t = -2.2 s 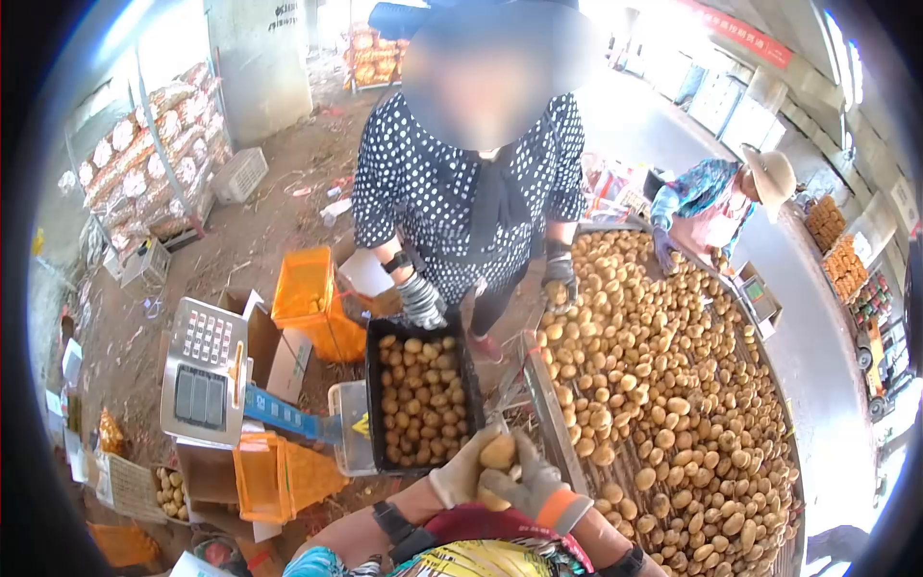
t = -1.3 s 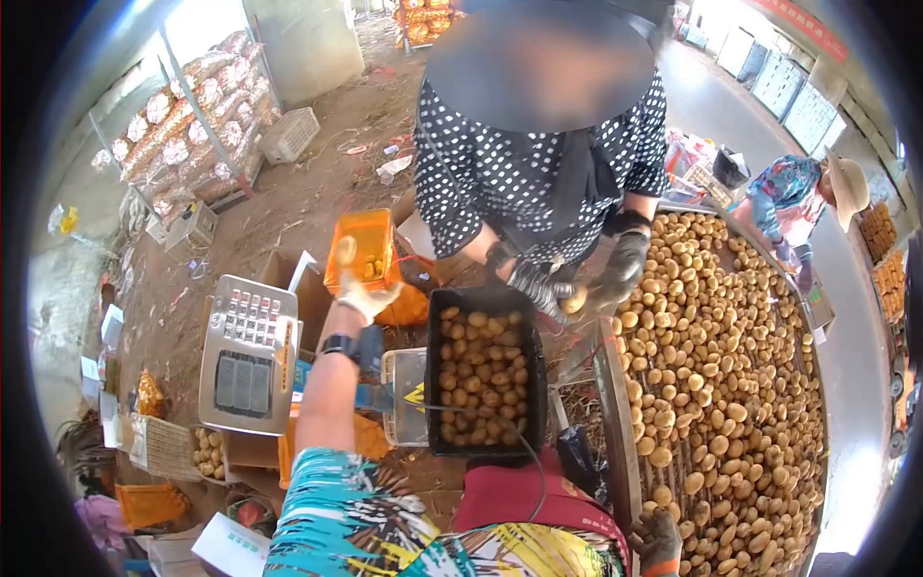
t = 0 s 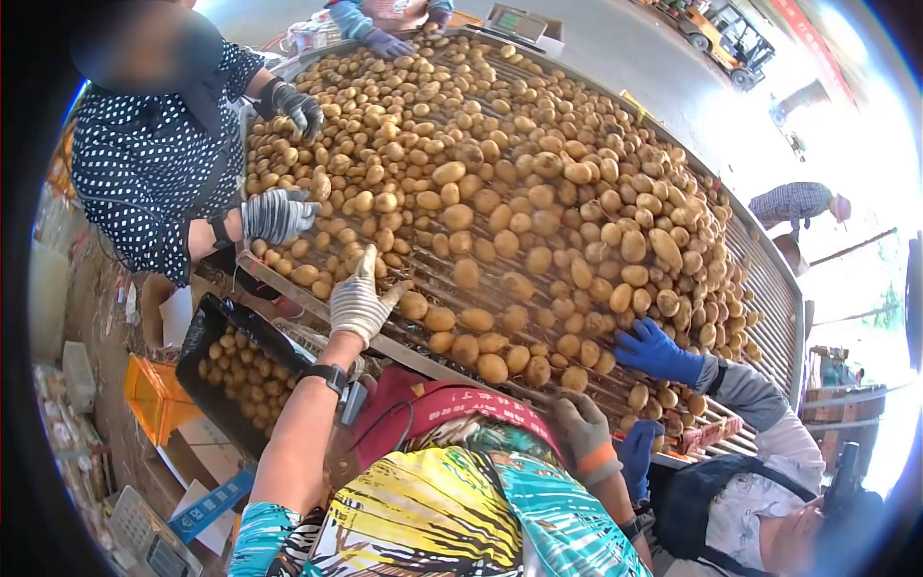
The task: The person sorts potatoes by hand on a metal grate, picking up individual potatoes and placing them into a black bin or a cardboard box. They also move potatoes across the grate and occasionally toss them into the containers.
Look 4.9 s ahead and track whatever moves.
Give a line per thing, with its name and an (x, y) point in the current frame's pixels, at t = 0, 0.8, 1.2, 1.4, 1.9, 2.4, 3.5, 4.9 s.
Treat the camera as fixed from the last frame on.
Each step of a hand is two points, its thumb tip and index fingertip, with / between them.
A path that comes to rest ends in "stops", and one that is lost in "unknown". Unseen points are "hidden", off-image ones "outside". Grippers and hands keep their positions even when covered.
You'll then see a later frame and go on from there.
left hand: (399, 284)/(369, 245) (375, 275)/(367, 243) (375, 274)/(367, 244) (374, 274)/(367, 244) (377, 275)/(368, 242) (459, 308)/(442, 252) (409, 258)/(446, 280) (360, 293)/(349, 257)
right hand: (560, 403)/(554, 397) (522, 337)/(509, 318) (541, 260)/(542, 238) (525, 267)/(525, 247) (505, 300)/(508, 263) (424, 335)/(436, 297) (437, 306)/(441, 273) (500, 349)/(494, 342)

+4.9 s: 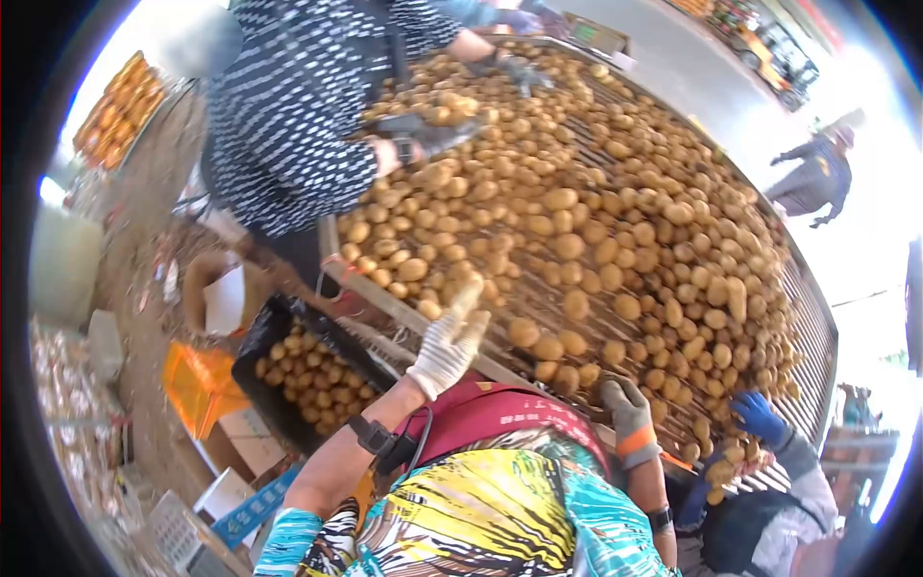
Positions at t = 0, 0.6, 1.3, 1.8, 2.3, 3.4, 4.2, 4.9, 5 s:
pair of yellow-brown potatoes: hidden hidden hidden hidden hidden (427, 396) (258, 444) hidden hidden
left hand: (485, 323)/(475, 284) (482, 299)/(481, 271) (478, 298)/(477, 262) (476, 299)/(474, 263) (477, 298)/(475, 260) (410, 349)/(455, 347) (230, 431)/(252, 424) (209, 412)/(217, 405) (260, 398)/(269, 398)
right hand: (609, 384)/(601, 376) (538, 345)/(529, 314) (621, 306)/(630, 277) (668, 240)/(661, 235) (608, 285)/(610, 254) (528, 355)/(518, 328) (564, 381)/(562, 366) (568, 385)/(569, 370) (568, 399)/(571, 381)

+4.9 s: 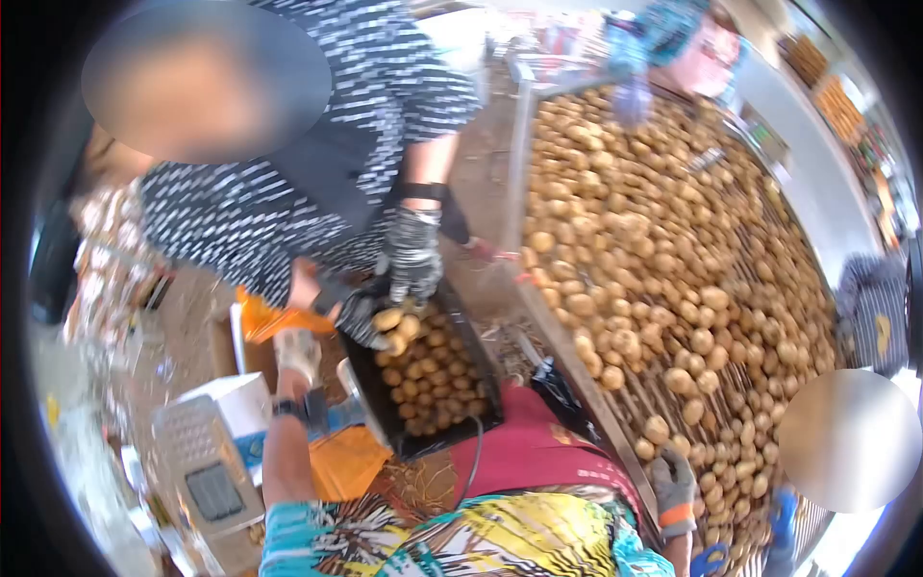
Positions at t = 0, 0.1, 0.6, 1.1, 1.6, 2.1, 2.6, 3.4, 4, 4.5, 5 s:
yellow-brown potato: hidden hidden hidden hidden hidden hidden hidden hidden (732, 444) (681, 450) (622, 437)
yellow-brown potato: hidden hidden hidden hidden hidden hidden hidden hidden (713, 477) (670, 477) (610, 473)
left hand: (285, 331)/(296, 328) (352, 345)/(362, 349) (647, 396)/(678, 367) (621, 361)/(640, 329) (621, 359)/(640, 330) (616, 355)/(638, 329) (613, 354)/(635, 327) (619, 357)/(639, 330) (624, 354)/(635, 323) (690, 416)/(701, 437) (624, 423)/(651, 436)
right hand: (657, 463)/(661, 450) (651, 473)/(659, 460) (683, 501)/(687, 492) (674, 514)/(698, 508) (651, 463)/(668, 439) (714, 521)/(710, 518) (723, 483)/(727, 477) (704, 410)/(711, 395) (743, 450)/(725, 429) (666, 470)/(700, 432) (628, 455)/(632, 418)

